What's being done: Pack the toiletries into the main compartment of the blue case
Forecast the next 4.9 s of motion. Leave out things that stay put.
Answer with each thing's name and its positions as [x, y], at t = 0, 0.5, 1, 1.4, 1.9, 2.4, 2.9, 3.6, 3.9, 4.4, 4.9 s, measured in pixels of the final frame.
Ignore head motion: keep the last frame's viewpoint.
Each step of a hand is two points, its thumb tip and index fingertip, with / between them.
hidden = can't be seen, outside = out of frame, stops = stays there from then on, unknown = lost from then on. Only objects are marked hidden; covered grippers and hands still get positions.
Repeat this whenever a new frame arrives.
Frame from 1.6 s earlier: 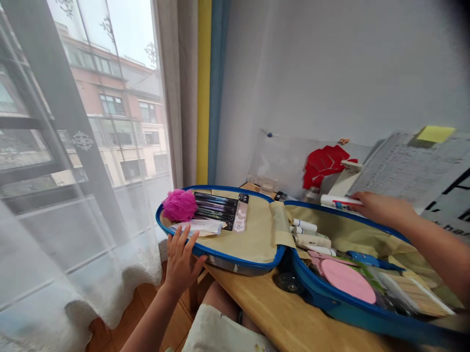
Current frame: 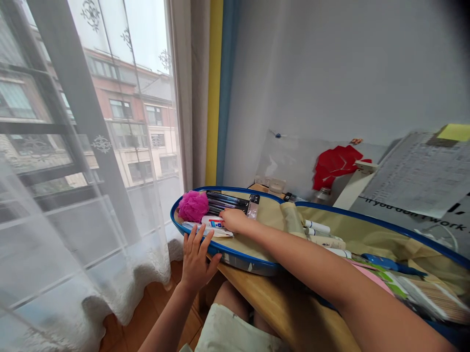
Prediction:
white, red and blue toothpaste tube: [214, 222] [215, 223] [233, 227] stops
cream-colored tube: [328, 242] [328, 242] [328, 242] [328, 242] [328, 242] [328, 241] [296, 193] [214, 223] stops
right hand: [220, 225]/[221, 219] [221, 229]/[221, 220] [242, 219]/[243, 214] [322, 209]/[310, 210] [331, 243]/[331, 240] [342, 238]/[335, 240] [301, 191]/[300, 188] [216, 224]/[219, 220] [215, 228]/[218, 224] [277, 195]/[269, 196] [327, 231]/[327, 231]

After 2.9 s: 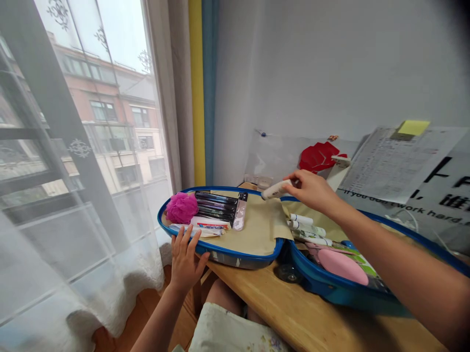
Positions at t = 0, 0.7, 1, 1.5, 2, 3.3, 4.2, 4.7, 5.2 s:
cream-colored tube: [277, 189] [202, 222] stops
slim white tube: [317, 241] [317, 241] [317, 241] [317, 241] [317, 241] [308, 237] [210, 212] [206, 214] [206, 216]
right hand: [283, 186]/[282, 183] [204, 223]/[208, 219] [204, 227]/[207, 224] [262, 192]/[255, 193] [309, 223]/[310, 223] [321, 238]/[317, 236] [214, 212]/[217, 212] [211, 217]/[213, 214] [210, 217]/[211, 213]

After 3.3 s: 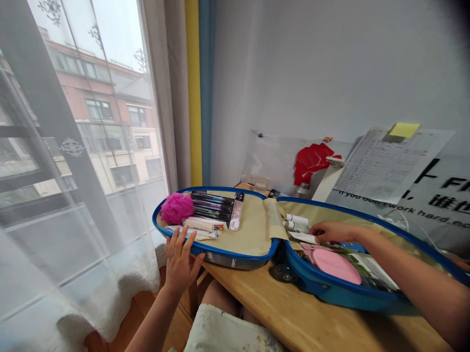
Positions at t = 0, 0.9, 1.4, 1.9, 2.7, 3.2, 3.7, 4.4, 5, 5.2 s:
slim white tube: [303, 237] [206, 213] [202, 215] [203, 216] [207, 216] stops
small white bottle: [296, 226] [296, 226] [296, 226] [296, 226] [296, 226] [295, 225] [278, 193] [203, 210] stops
right hand: [316, 238]/[312, 236] [210, 213]/[213, 213] [207, 217]/[209, 214] [206, 218]/[207, 213] [298, 219]/[300, 219] [298, 229]/[299, 224] [283, 198]/[283, 195] [207, 212]/[209, 207] [214, 202]/[217, 199] [250, 183]/[248, 184]

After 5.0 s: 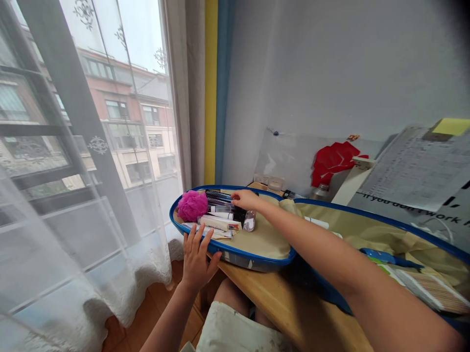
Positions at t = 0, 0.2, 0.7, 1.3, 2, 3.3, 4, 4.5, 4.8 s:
small white bottle: [317, 223] [317, 223] [315, 222] [322, 199] [226, 200] [222, 204] stops
pink oval sponge in clear wrapper: [371, 277] [371, 277] [371, 277] [371, 277] [371, 277] [371, 277] [375, 279] [373, 256] [289, 226]
right hand: [229, 201]/[231, 199] [266, 184]/[263, 184] [315, 224]/[315, 220] [320, 207]/[323, 205] [227, 201]/[229, 197] [328, 210]/[315, 209] [361, 268]/[357, 263] [362, 235]/[363, 238] [286, 208]/[281, 209]

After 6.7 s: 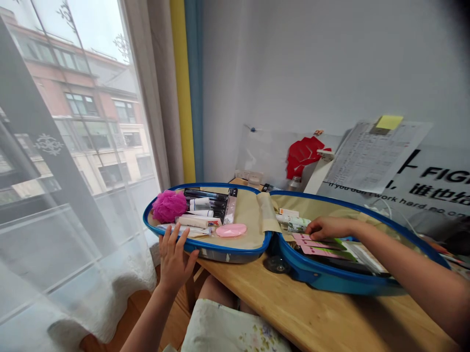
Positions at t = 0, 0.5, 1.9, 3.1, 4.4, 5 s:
pink and green razor packet: [320, 240] [291, 183] [226, 207] stops
pink and green razor packet: [322, 244] [322, 244] hidden [324, 243] [233, 202] [231, 206]
right hand: [310, 240]/[308, 241] [290, 182]/[290, 186] [245, 188]/[247, 190] [313, 241]/[306, 239] [234, 192]/[236, 194] [233, 200]/[237, 202]

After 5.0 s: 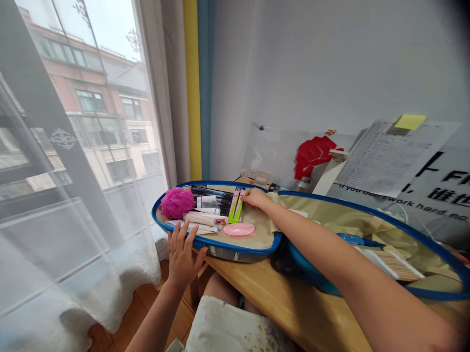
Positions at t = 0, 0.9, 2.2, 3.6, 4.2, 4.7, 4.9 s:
pink and green razor packet: [338, 256] [338, 256] [262, 193] [244, 208] stops
right hand: [240, 199]/[245, 201] [296, 210]/[287, 208] [261, 182]/[261, 184] [268, 183]/[268, 187] [335, 241]/[320, 234] [354, 259]/[324, 243] [356, 261]/[324, 242]

